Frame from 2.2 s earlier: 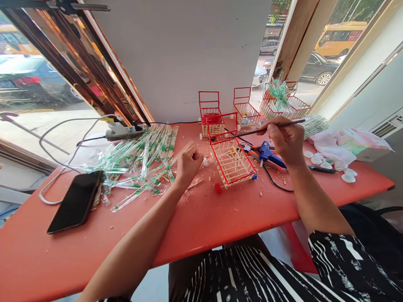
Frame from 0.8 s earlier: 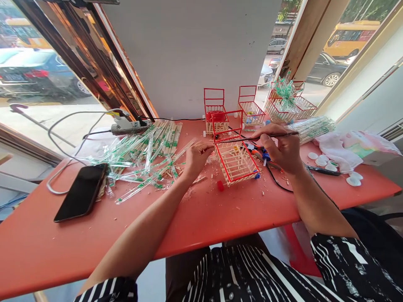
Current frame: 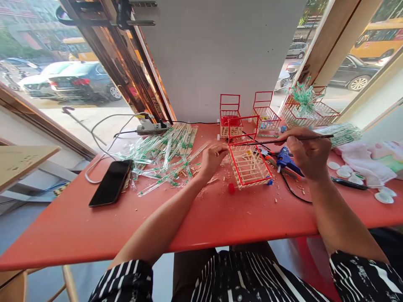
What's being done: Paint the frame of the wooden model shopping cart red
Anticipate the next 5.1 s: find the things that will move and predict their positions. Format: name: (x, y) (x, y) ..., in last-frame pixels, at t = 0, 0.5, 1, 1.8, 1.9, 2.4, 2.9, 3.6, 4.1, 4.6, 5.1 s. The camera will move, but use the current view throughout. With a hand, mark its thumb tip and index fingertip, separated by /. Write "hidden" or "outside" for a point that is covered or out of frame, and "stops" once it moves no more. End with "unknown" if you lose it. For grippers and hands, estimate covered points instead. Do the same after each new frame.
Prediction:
long thin dark paintbrush: (281, 141) (271, 142) (275, 138) (295, 134) (295, 135) (296, 135) (303, 134) (299, 131) (299, 130) (297, 131) (300, 131)
left hand: (225, 152)/(229, 153) (221, 150)/(225, 151) stops
right hand: (287, 136)/(277, 140) (278, 138)/(268, 142) (281, 136)/(271, 139) (301, 129)/(288, 135) (302, 129)/(289, 135) (301, 129)/(287, 135) (307, 126)/(295, 134) (307, 122)/(301, 140) stops

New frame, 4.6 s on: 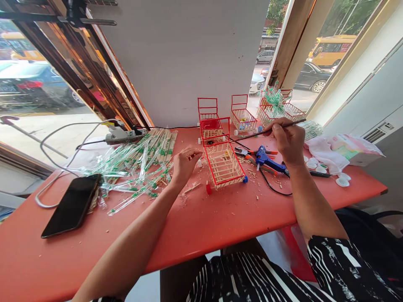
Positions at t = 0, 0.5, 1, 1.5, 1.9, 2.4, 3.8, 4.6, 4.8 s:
long thin dark paintbrush: (268, 130) (271, 130) (269, 131) (272, 132) (278, 137) (273, 140) (282, 143) (256, 153) (255, 153)
right hand: (273, 123)/(269, 136) (274, 123)/(271, 136) (274, 123)/(270, 137) (276, 121)/(270, 133) (286, 118)/(282, 132) (274, 120)/(272, 135) (284, 126)/(277, 143) (259, 142)/(252, 152) (259, 142)/(252, 152)

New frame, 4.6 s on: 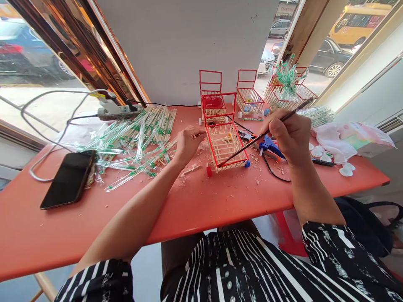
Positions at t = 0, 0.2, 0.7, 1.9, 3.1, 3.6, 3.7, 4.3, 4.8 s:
long thin dark paintbrush: (266, 133) (264, 133) (263, 130) (284, 108) (291, 105) (288, 103) (292, 101) stops
right hand: (272, 119)/(261, 133) (272, 119)/(260, 133) (271, 117)/(259, 131) (301, 98)/(283, 105) (306, 93)/(289, 104) (304, 91)/(290, 103) (307, 90)/(292, 102) (306, 91)/(290, 102) (303, 95)/(285, 105)

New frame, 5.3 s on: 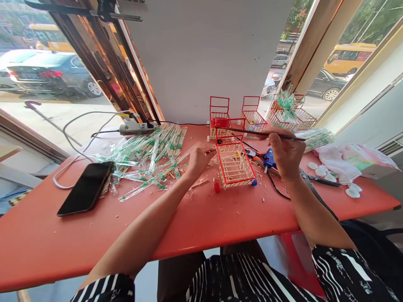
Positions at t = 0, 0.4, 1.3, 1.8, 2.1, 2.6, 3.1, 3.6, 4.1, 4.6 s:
wooden model shopping cart with red rim and colored wheels: (234, 162) (233, 162) (234, 166) (225, 163) (216, 154) (228, 159) (227, 158) (222, 157) (213, 152) (214, 150)
long thin dark paintbrush: (261, 133) (265, 132) (301, 121) (304, 120) (304, 121) (312, 119) (308, 122) (304, 123) (298, 125) (254, 168)
clear and green chopstick wrapper: hidden hidden hidden hidden hidden hidden (186, 204) (189, 206) (204, 201) (204, 201)
left hand: (214, 152)/(218, 153) (213, 152)/(218, 154) (214, 160)/(212, 161) (209, 163)/(200, 162) (200, 160)/(195, 162) (213, 174)/(214, 175) (211, 159)/(208, 155) (210, 161)/(203, 158) (211, 163)/(203, 162) (211, 160)/(204, 161)
right hand: (271, 132)/(261, 137) (276, 130)/(265, 134) (324, 113)/(312, 121) (329, 113)/(314, 120) (325, 114)/(314, 121) (335, 113)/(323, 121) (329, 113)/(320, 121) (320, 117)/(318, 126) (318, 121)/(306, 129) (258, 171)/(249, 171)

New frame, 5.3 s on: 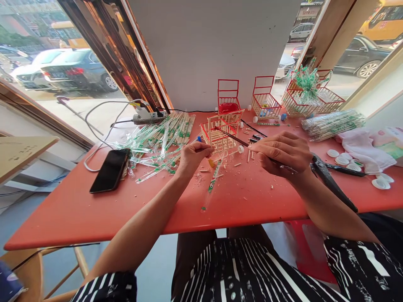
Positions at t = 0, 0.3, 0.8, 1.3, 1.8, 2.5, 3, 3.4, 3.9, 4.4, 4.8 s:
long thin dark paintbrush: (257, 151) (253, 153) (255, 152) (256, 148) (266, 141) (268, 129) (269, 126) (267, 127) (276, 123) (285, 118) (288, 117)
right hand: (256, 152)/(247, 153) (253, 156)/(244, 155) (256, 153)/(248, 154) (258, 150)/(251, 149) (267, 137)/(257, 142) (276, 121)/(262, 133) (279, 116)/(265, 127) (277, 117)/(264, 130) (288, 110)/(271, 127) (298, 105)/(278, 122) (301, 104)/(281, 120)

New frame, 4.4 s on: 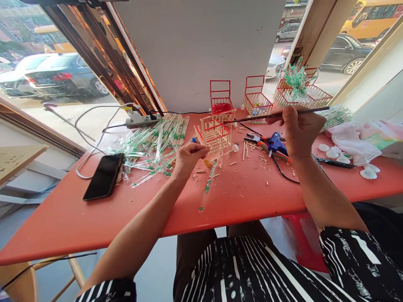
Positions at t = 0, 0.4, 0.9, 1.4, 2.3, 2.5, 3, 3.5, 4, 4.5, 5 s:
long thin dark paintbrush: (275, 116) (277, 114) (273, 116) (285, 112) (279, 117) (280, 116) (283, 115) (280, 119) (275, 121) (274, 123) (275, 125)
right hand: (285, 102)/(269, 119) (288, 101)/(271, 117) (283, 104)/(270, 121) (292, 100)/(277, 115) (280, 106)/(269, 122) (280, 105)/(270, 123) (289, 103)/(274, 121) (279, 108)/(269, 124) (270, 114)/(265, 127) stops

